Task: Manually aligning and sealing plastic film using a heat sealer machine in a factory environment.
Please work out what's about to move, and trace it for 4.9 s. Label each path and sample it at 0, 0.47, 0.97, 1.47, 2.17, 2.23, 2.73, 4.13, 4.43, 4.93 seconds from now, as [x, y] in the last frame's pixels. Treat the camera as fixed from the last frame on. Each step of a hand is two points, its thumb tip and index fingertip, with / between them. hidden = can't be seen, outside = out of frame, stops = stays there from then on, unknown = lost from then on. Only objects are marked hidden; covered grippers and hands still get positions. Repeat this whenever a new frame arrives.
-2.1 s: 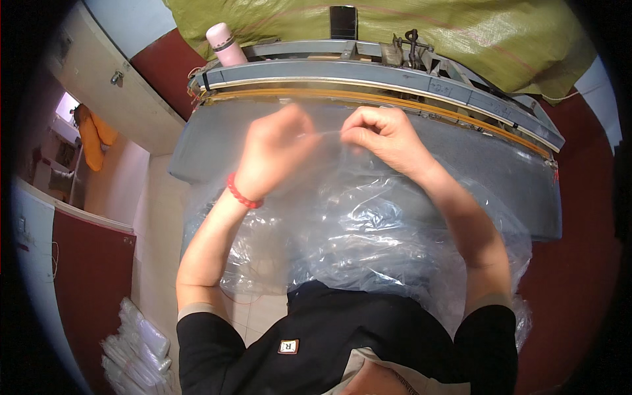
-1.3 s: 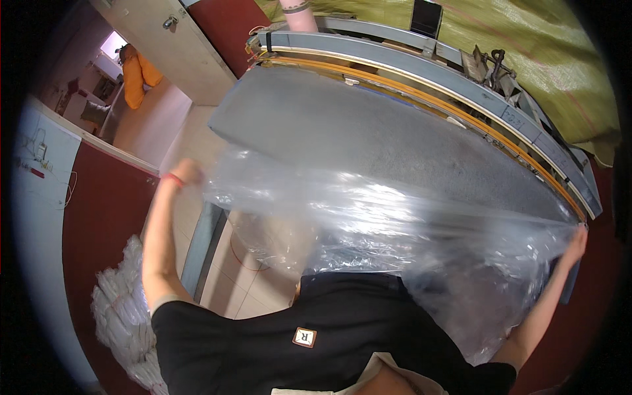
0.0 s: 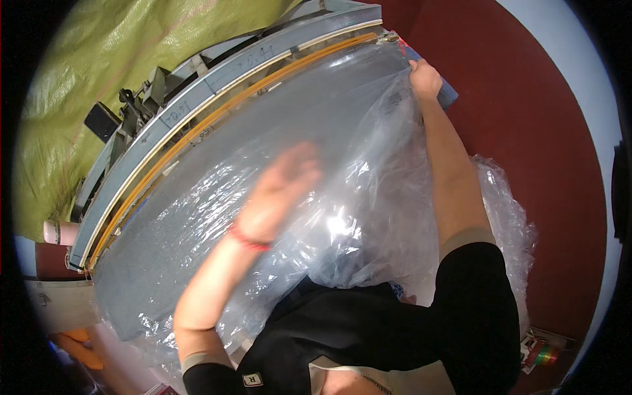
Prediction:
large clear plastic film: [331, 217] [305, 239] [219, 305] [236, 256] [250, 248] [247, 253] [247, 231] [249, 229] [228, 243] [266, 230]
left hand: [316, 176]/[312, 146] [248, 391]/[270, 386] [96, 367]/[86, 354] [152, 297]/[139, 285] [145, 248]/[136, 241] [142, 246]/[134, 240] [112, 249]/[112, 251] [98, 264]/[96, 264] [96, 297]/[93, 298] [151, 328]/[146, 319]
right hand: [413, 62]/[420, 67] [408, 62]/[414, 66] [415, 60]/[421, 61] [415, 59]/[421, 61] [445, 56]/[441, 59] [449, 56]/[444, 59] [414, 34]/[414, 35] [288, 30]/[296, 25] [195, 155]/[203, 155] [396, 83]/[399, 82]

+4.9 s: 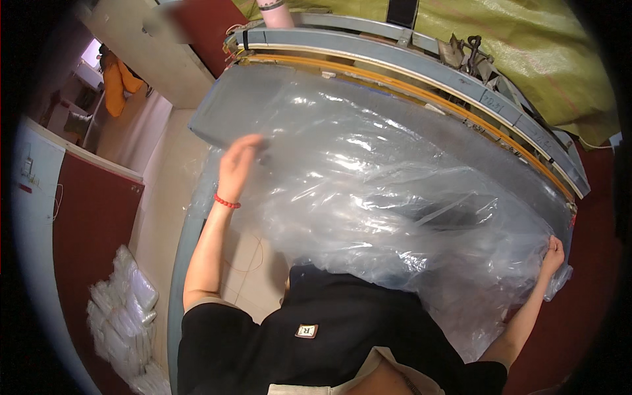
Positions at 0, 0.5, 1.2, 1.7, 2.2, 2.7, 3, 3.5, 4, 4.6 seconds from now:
large clear plastic film: [390, 207] [369, 201] [356, 201] [344, 186] [380, 196] [383, 205] [380, 208] [380, 205] [387, 201] [418, 198]
left hand: [257, 155]/[262, 144] [299, 246]/[299, 236] [222, 198]/[226, 196] [211, 97]/[206, 105] [313, 152]/[316, 131] [275, 113]/[274, 96] [270, 110]/[269, 108] [277, 112]/[277, 103] [294, 88]/[287, 85] [265, 61]/[265, 66]
right hand: [554, 237]/[554, 238] [557, 237]/[557, 235] [555, 233]/[556, 235] [555, 234]/[556, 236] [555, 241]/[555, 240] [555, 237]/[555, 237] [555, 239]/[555, 238] [555, 238]/[555, 238] [555, 239]/[555, 241] [569, 203]/[567, 203]

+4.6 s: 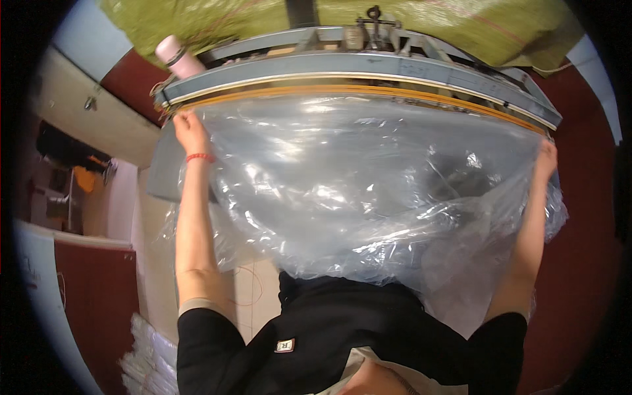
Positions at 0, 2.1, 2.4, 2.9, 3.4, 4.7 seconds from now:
large clear plastic film: [365, 197] [289, 246] [264, 256] [267, 256] [268, 246] [310, 189]
left hand: [186, 115]/[188, 120] [206, 169]/[227, 161] [218, 193]/[234, 170] [255, 191]/[267, 170] [314, 211]/[316, 197] [131, 168]/[116, 170]
right hand: [541, 138]/[540, 139] [278, 133]/[272, 112] [236, 157]/[237, 157] [256, 171]/[258, 168] [275, 138]/[277, 146] [563, 179]/[563, 178]

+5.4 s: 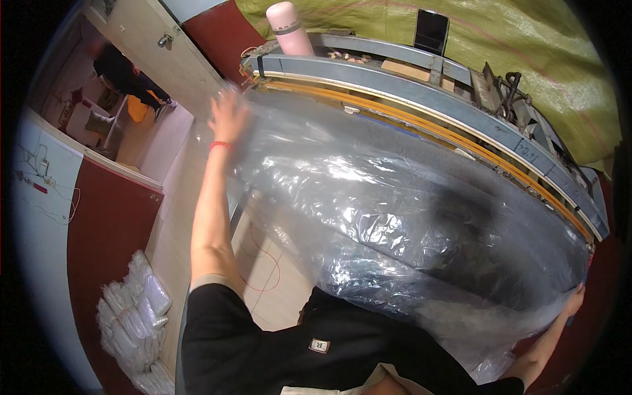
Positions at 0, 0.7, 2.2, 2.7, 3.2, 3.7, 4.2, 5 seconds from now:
large clear plastic film: [395, 227] [440, 239] [445, 271] [428, 276] [415, 255] [412, 254] [416, 255] [419, 255]
left hand: [243, 109]/[224, 92] [264, 100]/[250, 100] [382, 272]/[387, 236] [154, 154]/[161, 143] [290, 203]/[293, 175] [338, 192]/[336, 159] [333, 157]/[331, 154] [350, 160]/[346, 154]

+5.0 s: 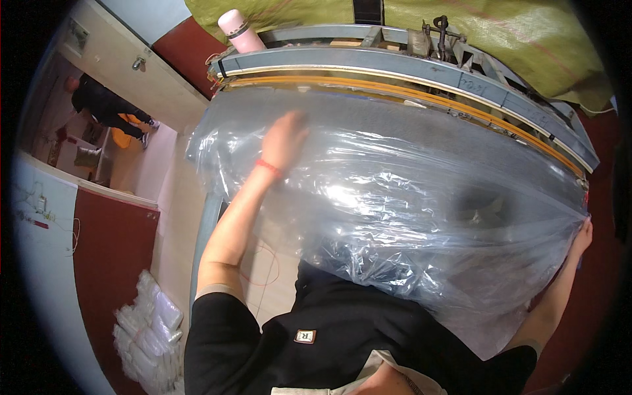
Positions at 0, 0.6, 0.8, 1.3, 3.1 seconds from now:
large clear plastic film: [395, 212] [419, 200] [419, 191] [425, 190] [253, 165]
left hand: [306, 132]/[302, 127] [261, 86]/[263, 90] [267, 78]/[268, 84] [253, 80]/[258, 80] [267, 130]/[262, 128]
right hand: [587, 219]/[585, 218] [569, 165]/[566, 168] [569, 160]/[568, 165] [580, 171]/[581, 175] [148, 318]/[144, 334]

